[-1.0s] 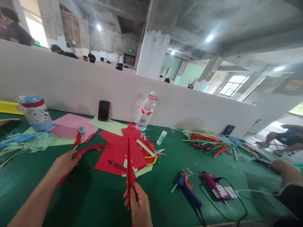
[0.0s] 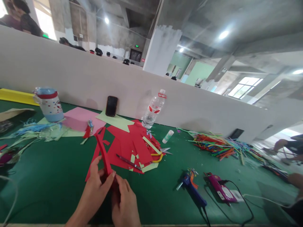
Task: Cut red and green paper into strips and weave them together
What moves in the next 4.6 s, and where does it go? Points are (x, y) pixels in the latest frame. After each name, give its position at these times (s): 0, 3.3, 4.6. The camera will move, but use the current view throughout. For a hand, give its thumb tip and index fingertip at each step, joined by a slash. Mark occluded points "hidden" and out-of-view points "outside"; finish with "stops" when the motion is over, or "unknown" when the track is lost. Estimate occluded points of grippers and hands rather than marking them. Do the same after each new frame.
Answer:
folded red paper strip: (106, 161) (104, 179) (104, 179)
purple utility knife: (128, 162) hidden (133, 215)
left hand: (113, 169)/(102, 156) outside/(117, 207) outside/(117, 211)

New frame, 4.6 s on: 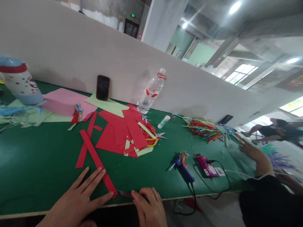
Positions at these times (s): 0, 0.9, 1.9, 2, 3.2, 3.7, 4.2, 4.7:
purple utility knife: (128, 195) (128, 189) (125, 186) (126, 186) (123, 183) (122, 181) stops
right hand: (138, 198)/(131, 192) (140, 191)/(132, 188) (136, 187)/(129, 183) (136, 186)/(129, 183) (133, 183)/(126, 180) stops

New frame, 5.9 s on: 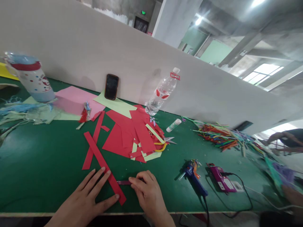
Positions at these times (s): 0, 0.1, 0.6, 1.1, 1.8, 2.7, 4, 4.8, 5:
folded red paper strip: (104, 166) (104, 167) (104, 167) (106, 171) (106, 171) (107, 176) (107, 176) (108, 178) (110, 180)
left hand: outside/(119, 195) outside/(119, 196) outside/(118, 196) outside/(116, 192) outside/(117, 192) (95, 226)/(116, 191) outside/(115, 194) outside/(117, 195) outside/(116, 193)

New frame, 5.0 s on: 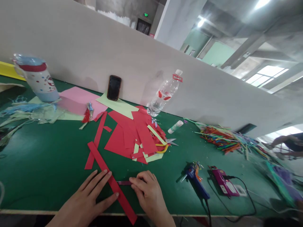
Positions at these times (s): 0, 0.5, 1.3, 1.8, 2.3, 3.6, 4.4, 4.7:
folded red paper strip: (111, 181) (111, 181) (111, 181) (112, 181) (113, 186) stops

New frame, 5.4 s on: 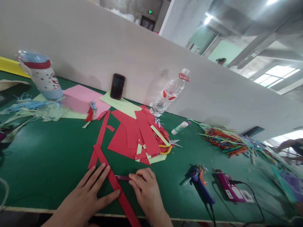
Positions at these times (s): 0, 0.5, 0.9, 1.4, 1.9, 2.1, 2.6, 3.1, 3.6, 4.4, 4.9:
left hand: outside/(119, 192) outside/(119, 191) (90, 226)/(117, 187) (90, 225)/(117, 187) (89, 226)/(117, 188) (91, 226)/(117, 188) outside/(117, 189) (94, 222)/(115, 181) (96, 226)/(111, 181) outside/(112, 185) outside/(112, 185)
right hand: (132, 179)/(129, 177) (132, 177)/(128, 175) (133, 181)/(129, 179) (132, 180)/(128, 178) (132, 178)/(128, 177) (131, 178)/(127, 177) (130, 177)/(126, 175) (131, 177)/(127, 174) (129, 180)/(126, 178) (128, 177)/(124, 175) (127, 175)/(123, 173)

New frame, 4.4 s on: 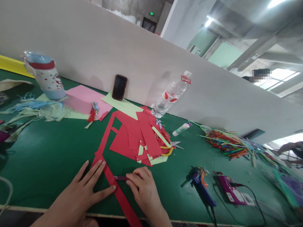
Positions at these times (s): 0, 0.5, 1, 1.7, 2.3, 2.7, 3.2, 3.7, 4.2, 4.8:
purple utility knife: (123, 178) (123, 176) (122, 175) (124, 178) (123, 176) (122, 175) (122, 173) (119, 172) (122, 177) (123, 175)
left hand: outside/(114, 186) outside/(114, 186) outside/(115, 187) stops
right hand: (130, 179)/(127, 176) (129, 177)/(126, 174) (129, 175)/(126, 173) (130, 178)/(127, 176) (129, 176)/(126, 174) (128, 175)/(126, 172) (128, 173)/(125, 171) (126, 172)/(123, 170) (129, 177)/(125, 175) (129, 175)/(126, 173)

